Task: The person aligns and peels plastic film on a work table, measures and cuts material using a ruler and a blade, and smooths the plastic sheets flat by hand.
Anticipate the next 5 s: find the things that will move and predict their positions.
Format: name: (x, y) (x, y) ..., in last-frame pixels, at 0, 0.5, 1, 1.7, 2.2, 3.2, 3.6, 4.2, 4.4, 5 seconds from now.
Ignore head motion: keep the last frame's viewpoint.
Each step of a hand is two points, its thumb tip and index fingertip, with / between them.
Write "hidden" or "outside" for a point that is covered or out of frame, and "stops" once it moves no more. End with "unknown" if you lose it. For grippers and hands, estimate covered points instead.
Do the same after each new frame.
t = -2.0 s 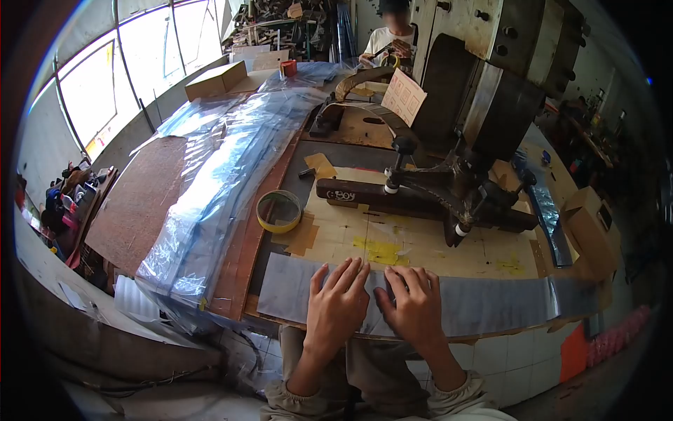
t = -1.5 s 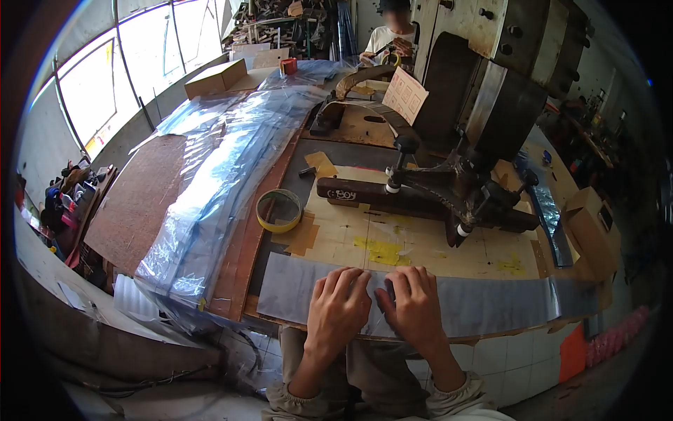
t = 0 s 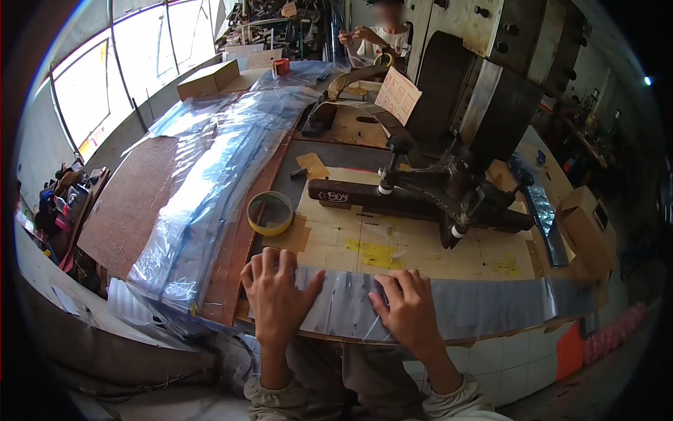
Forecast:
stack of long clear plastic film sheets: (444, 308) (445, 308) (444, 307) (447, 310) (445, 310) (434, 307) (431, 314) (442, 311) stops
left hand: (318, 274)/(291, 265) (284, 264)/(264, 257) (280, 274)/(273, 275) (264, 215)/(225, 190) (331, 294)/(333, 266) (333, 289)/(331, 272) (336, 289)/(333, 279) (361, 295)/(370, 274) (361, 296)/(371, 275) (361, 289)/(360, 267)
right hand: (373, 297)/(379, 279) (373, 297)/(379, 281) (372, 297)/(379, 279) (373, 298)/(380, 281) (371, 298)/(372, 280) (450, 354)/(448, 356) (463, 297)/(442, 296) (366, 292)/(380, 273) (367, 291)/(381, 274) (368, 289)/(380, 268)

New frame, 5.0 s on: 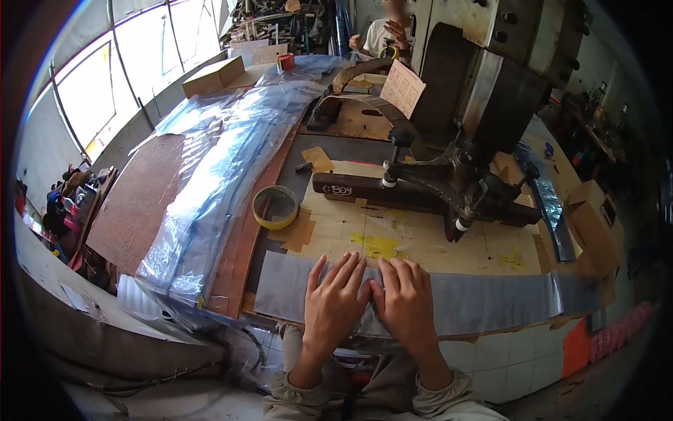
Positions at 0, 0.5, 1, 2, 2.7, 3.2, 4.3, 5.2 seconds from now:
left hand: (365, 282)/(363, 260) (364, 285)/(365, 274) (363, 285)/(364, 266) (363, 285)/(361, 275) (365, 282)/(361, 270) (361, 282)/(351, 269) (340, 292)/(337, 288) (351, 287)/(344, 279)
right hand: (372, 282)/(383, 261) (376, 287)/(382, 280) (372, 285)/(381, 267) (374, 285)/(379, 268) (374, 285)/(378, 270) (375, 285)/(380, 275) (366, 323)/(357, 318) (372, 287)/(379, 267)

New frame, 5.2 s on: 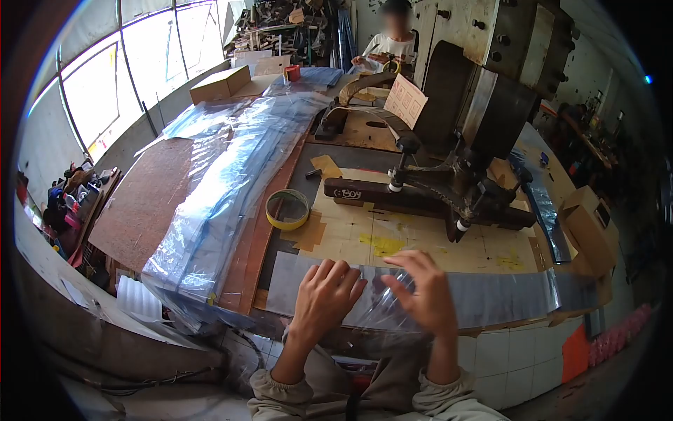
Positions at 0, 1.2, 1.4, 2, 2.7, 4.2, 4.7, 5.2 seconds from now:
stack of long clear plastic film sheets: (459, 302) (449, 300) (430, 300) (448, 301) (446, 301) (422, 313) (441, 304) (434, 302)
left hand: (361, 283)/(355, 275) (387, 367)/(367, 355) (356, 309)/(345, 290) (365, 284)/(364, 267) (358, 284)/(364, 265) outside outside (351, 285)/(355, 261)
right hand: (383, 279)/(389, 261) (379, 311)/(373, 302) (435, 328)/(438, 320) (377, 280)/(380, 259) (375, 283)/(374, 264) (557, 323)/(539, 343) (356, 288)/(362, 267) (359, 288)/(364, 267)

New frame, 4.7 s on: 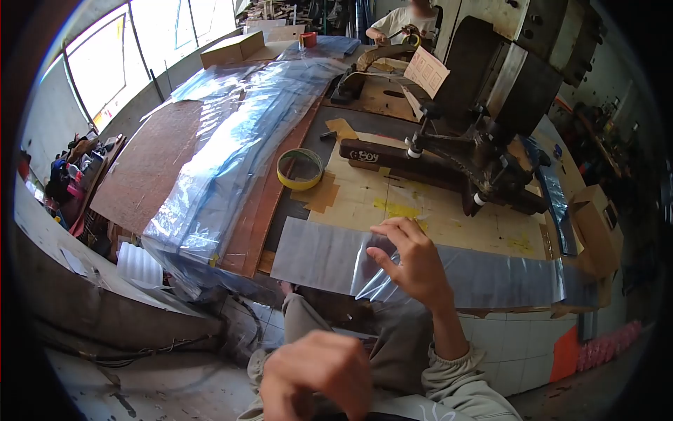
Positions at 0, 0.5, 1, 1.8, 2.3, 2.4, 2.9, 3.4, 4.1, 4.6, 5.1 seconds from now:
left hand: outside (364, 250)/(370, 226) (362, 259)/(370, 238) (351, 242)/(329, 233) (397, 323)/(384, 321) (401, 329)/(391, 316) (380, 250)/(376, 223) (374, 251)/(375, 229) (370, 255)/(373, 241) (373, 252)/(377, 234) (329, 230)/(309, 225)
right hand: (370, 253)/(377, 231) (371, 255)/(378, 233) (373, 253)/(378, 234) (373, 252)/(367, 233) (377, 277)/(364, 263) (394, 286)/(386, 274) (510, 280)/(488, 293) (382, 251)/(383, 226) (381, 247)/(380, 234) stops

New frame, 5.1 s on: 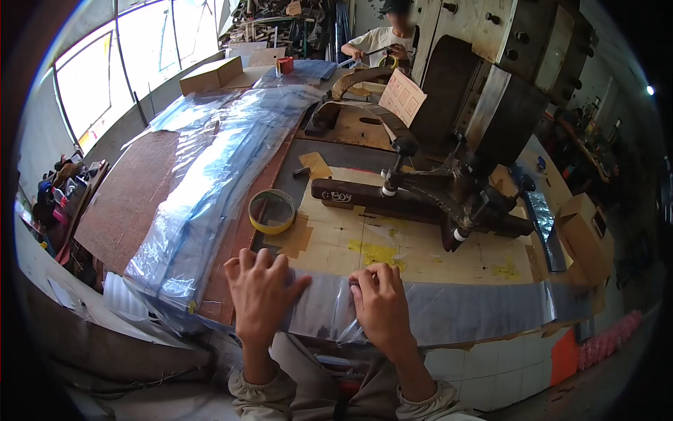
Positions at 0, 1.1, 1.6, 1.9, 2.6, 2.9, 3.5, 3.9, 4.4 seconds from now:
stack of long clear plastic film sheets: (437, 314) (463, 315) (438, 313) (437, 315) (435, 315) (433, 311) (445, 313) (438, 312) (483, 312)
left hand: (303, 277)/(282, 272) (349, 297)/(347, 275) (328, 291)/(306, 279) (298, 314)/(290, 316) (323, 305)/(321, 292) (329, 343)/(342, 325) (388, 356)/(374, 333) (213, 342)/(189, 316) (414, 332)/(418, 303)
right hand: (353, 289)/(354, 277) (391, 293)/(379, 289) (351, 292)/(349, 283) (349, 294)/(346, 283) (536, 369)/(507, 375) (471, 345)/(461, 347) (433, 398)/(421, 349) (373, 369)/(302, 338) (424, 313)/(436, 296)

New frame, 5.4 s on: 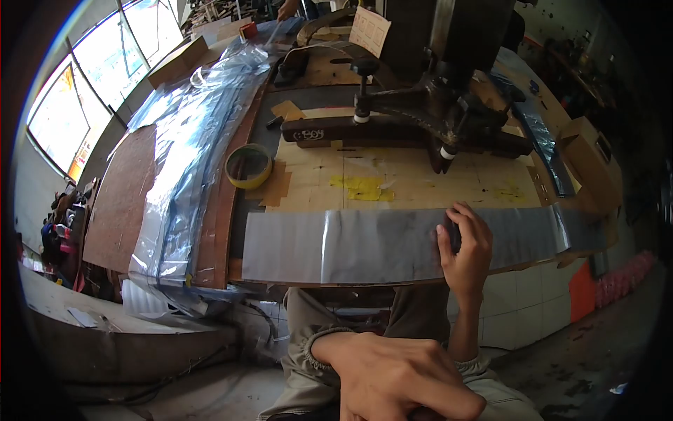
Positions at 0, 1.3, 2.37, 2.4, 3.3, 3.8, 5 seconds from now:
narrow clear plastic strip: hidden hidden hidden hidden (122, 187) (201, 273) (469, 336)
left hand: outside (356, 414)/(368, 405) (188, 138)/(183, 135) (189, 139)/(183, 137) (95, 207)/(103, 213) (287, 348)/(267, 318) (281, 351)/(272, 339)
right hand: (440, 228)/(451, 215) (445, 230)/(452, 222) (451, 231)/(457, 233) (451, 231)/(458, 234) (452, 233)/(458, 233) (308, 315)/(300, 294) (384, 349)/(383, 350)

